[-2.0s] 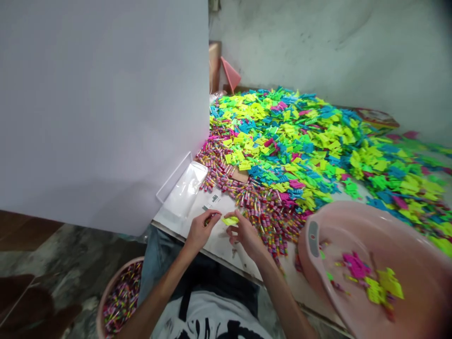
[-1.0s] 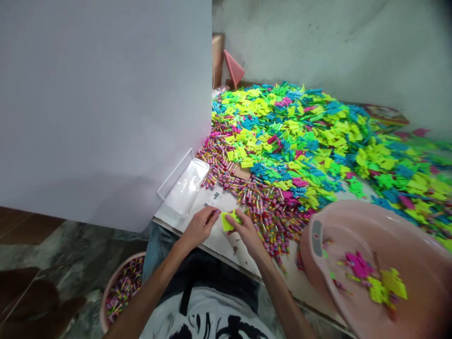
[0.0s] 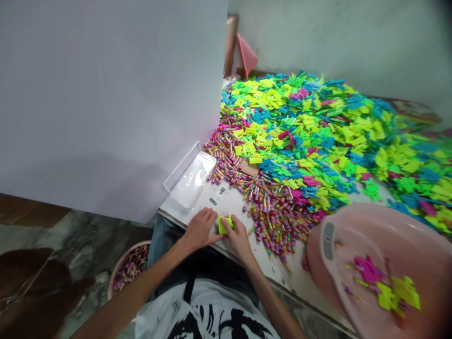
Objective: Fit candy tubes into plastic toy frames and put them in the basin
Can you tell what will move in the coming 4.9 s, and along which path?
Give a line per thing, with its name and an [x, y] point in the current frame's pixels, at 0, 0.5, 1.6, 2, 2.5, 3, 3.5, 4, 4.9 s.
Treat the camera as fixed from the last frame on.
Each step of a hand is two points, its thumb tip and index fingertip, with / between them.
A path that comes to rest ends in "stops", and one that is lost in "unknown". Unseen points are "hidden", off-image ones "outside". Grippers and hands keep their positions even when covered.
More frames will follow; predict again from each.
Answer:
yellow plastic toy frame: [225, 224] [223, 225] [227, 220] [336, 226] [357, 251] stops
yellow plastic toy frame: hidden hidden hidden hidden hidden [260, 154] [233, 200] [224, 211] [220, 215]
candy tube with pink cap: hidden hidden hidden hidden hidden hidden [216, 196] [210, 207] [205, 210]
left hand: [225, 233]/[219, 219] [224, 236]/[218, 222] [225, 230]/[217, 220] [217, 211]/[217, 203] [215, 188]/[221, 179] [219, 186]/[222, 181] [219, 198]/[221, 191] [216, 208]/[218, 206] [214, 210]/[213, 210]

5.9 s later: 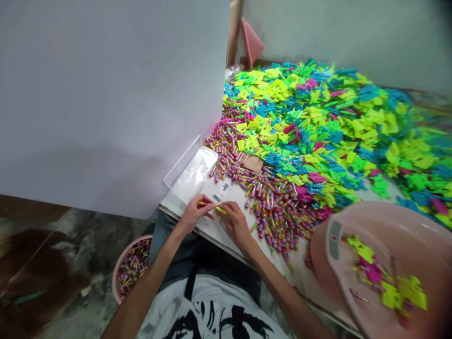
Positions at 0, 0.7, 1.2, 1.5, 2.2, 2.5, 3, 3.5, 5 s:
candy tube with pink cap: [206, 203] [207, 203] [207, 205] [213, 201] [215, 205] [214, 206] [214, 205] [213, 205] hidden
left hand: [216, 205]/[212, 206] [216, 204]/[212, 205] [217, 205]/[213, 206] [221, 209]/[219, 208] [222, 210]/[220, 213] [219, 210]/[217, 211] [219, 210]/[219, 211] [220, 209]/[217, 210] [218, 189]/[227, 182]
right hand: [219, 212]/[214, 209] [219, 211]/[215, 209] [220, 210]/[216, 209] [219, 212]/[216, 210] [222, 212]/[216, 211] [221, 212]/[216, 210] [222, 211]/[216, 210] [221, 210]/[218, 211] [261, 157]/[257, 155]

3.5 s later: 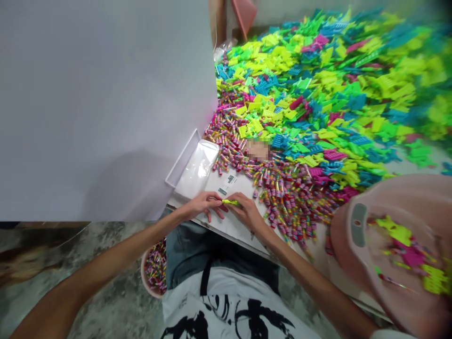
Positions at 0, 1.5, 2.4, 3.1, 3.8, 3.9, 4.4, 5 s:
yellow plastic toy frame: hidden hidden hidden [265, 148] [233, 192] stops
left hand: [225, 203]/[223, 204] [222, 182]/[231, 174] [223, 179]/[230, 173] [223, 179]/[227, 172] [225, 190]/[227, 189] [225, 190]/[226, 189] [224, 190]/[224, 186] [223, 193]/[227, 188]
right hand: [226, 204]/[224, 205] [263, 142]/[259, 141] [256, 131]/[257, 132] [259, 145]/[258, 144] [231, 193]/[230, 195] [231, 194]/[230, 194] [231, 193]/[227, 190] [229, 194]/[225, 191]

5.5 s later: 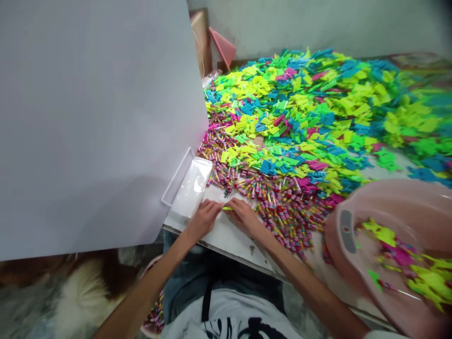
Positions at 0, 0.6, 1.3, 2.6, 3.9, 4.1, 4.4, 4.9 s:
yellow plastic toy frame: [227, 208] [225, 205] [227, 206] [227, 208] [231, 215] [237, 223] [237, 227] [236, 229]
candy tube with pink cap: [219, 208] [217, 206] hidden [217, 207] [220, 209] [222, 210] [222, 215] [221, 218]
left hand: [220, 211]/[225, 206] [218, 208]/[223, 203] [220, 208]/[223, 206] [224, 207]/[220, 210] [222, 211]/[224, 216] [222, 211]/[225, 218] [224, 217]/[226, 225] [224, 221]/[224, 225]
right hand: [226, 210]/[221, 209] [224, 208]/[221, 207] [225, 209]/[222, 209] [225, 210]/[221, 210] [233, 214]/[230, 208] [234, 215]/[233, 221] [234, 218]/[233, 225] [232, 221]/[231, 226]

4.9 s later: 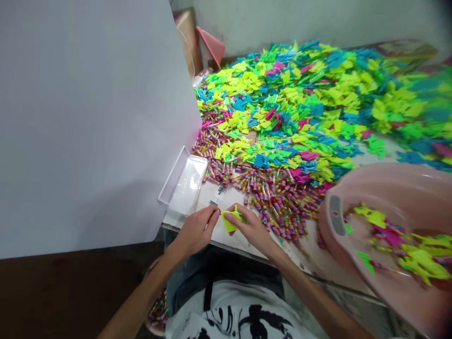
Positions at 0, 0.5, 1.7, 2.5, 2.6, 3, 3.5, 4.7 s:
yellow plastic toy frame: [231, 220] [227, 227] [224, 232] [240, 218] [260, 211] hidden hidden hidden
candy tube with pink cap: [217, 211] [215, 218] [213, 227] [225, 213] [246, 201] hidden hidden hidden
blue plastic toy frame: hidden hidden hidden hidden hidden hidden [264, 159] [226, 213]
left hand: [219, 214]/[220, 218] [230, 242]/[216, 223] [225, 245]/[210, 233] [224, 216]/[221, 207] [220, 201]/[220, 192] [218, 192]/[219, 182] [212, 189]/[213, 182] [213, 206]/[216, 204]
right hand: [226, 213]/[227, 218] [223, 219]/[224, 225] [219, 227]/[222, 232] [239, 214]/[240, 215] [265, 206]/[261, 204] [288, 193]/[270, 187] [256, 156]/[262, 156] [224, 208]/[223, 207]

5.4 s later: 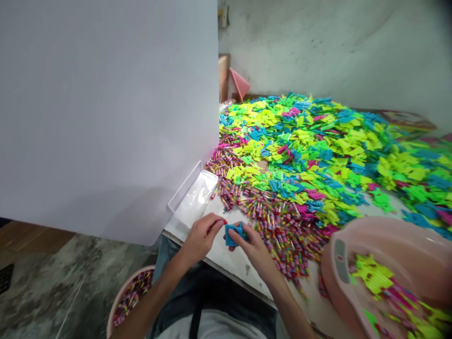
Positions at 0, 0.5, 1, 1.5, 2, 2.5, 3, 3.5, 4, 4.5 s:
blue plastic toy frame: [234, 234] [235, 239] [229, 243] [220, 248] [227, 247] [230, 243] [421, 306] stops
candy tube with pink cap: [221, 222] [221, 226] [215, 229] [212, 235] [217, 238] [222, 237] hidden hidden hidden hidden
yellow plastic toy frame: hidden hidden hidden hidden hidden hidden hidden hidden [261, 177] [259, 205]
left hand: [223, 222]/[227, 226] [222, 227]/[227, 227] [215, 233]/[222, 230] [217, 244]/[218, 234] [229, 257]/[218, 241] [236, 255]/[227, 239] [225, 209]/[229, 200] [226, 209]/[227, 207] [223, 206]/[226, 200] [240, 210]/[241, 207]
right hand: [230, 230]/[229, 232] [229, 232]/[229, 236] [222, 234]/[223, 241] [219, 236]/[220, 240] [223, 236]/[223, 242] [231, 239]/[232, 240] [322, 242]/[298, 228] [249, 175]/[255, 168] [255, 175]/[258, 176] [258, 204]/[260, 200]

